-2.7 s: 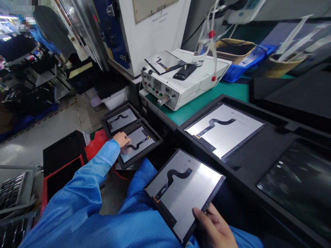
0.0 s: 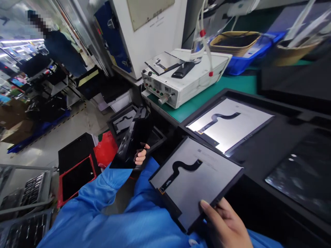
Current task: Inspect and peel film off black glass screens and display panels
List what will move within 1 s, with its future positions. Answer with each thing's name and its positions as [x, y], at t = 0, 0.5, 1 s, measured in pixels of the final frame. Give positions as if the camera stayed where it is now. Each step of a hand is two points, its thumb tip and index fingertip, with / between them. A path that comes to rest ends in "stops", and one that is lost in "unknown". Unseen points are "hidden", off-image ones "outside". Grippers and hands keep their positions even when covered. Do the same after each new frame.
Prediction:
silver-backed display panel with flex cable: [195, 182] [195, 185] [226, 199]
right hand: [201, 200]/[195, 189] [207, 201]/[200, 188] [237, 216]/[227, 199]

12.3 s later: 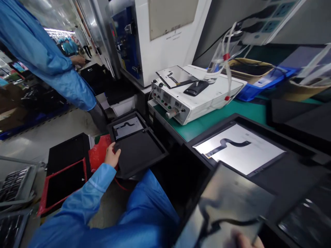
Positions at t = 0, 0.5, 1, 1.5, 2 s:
silver-backed display panel with flex cable: hidden [145, 178] [111, 141] [121, 146] [140, 147]
left hand: [121, 150]/[118, 145] [135, 165]/[136, 162] [110, 138]/[109, 138] [122, 139]/[125, 136] [137, 144]/[138, 141]

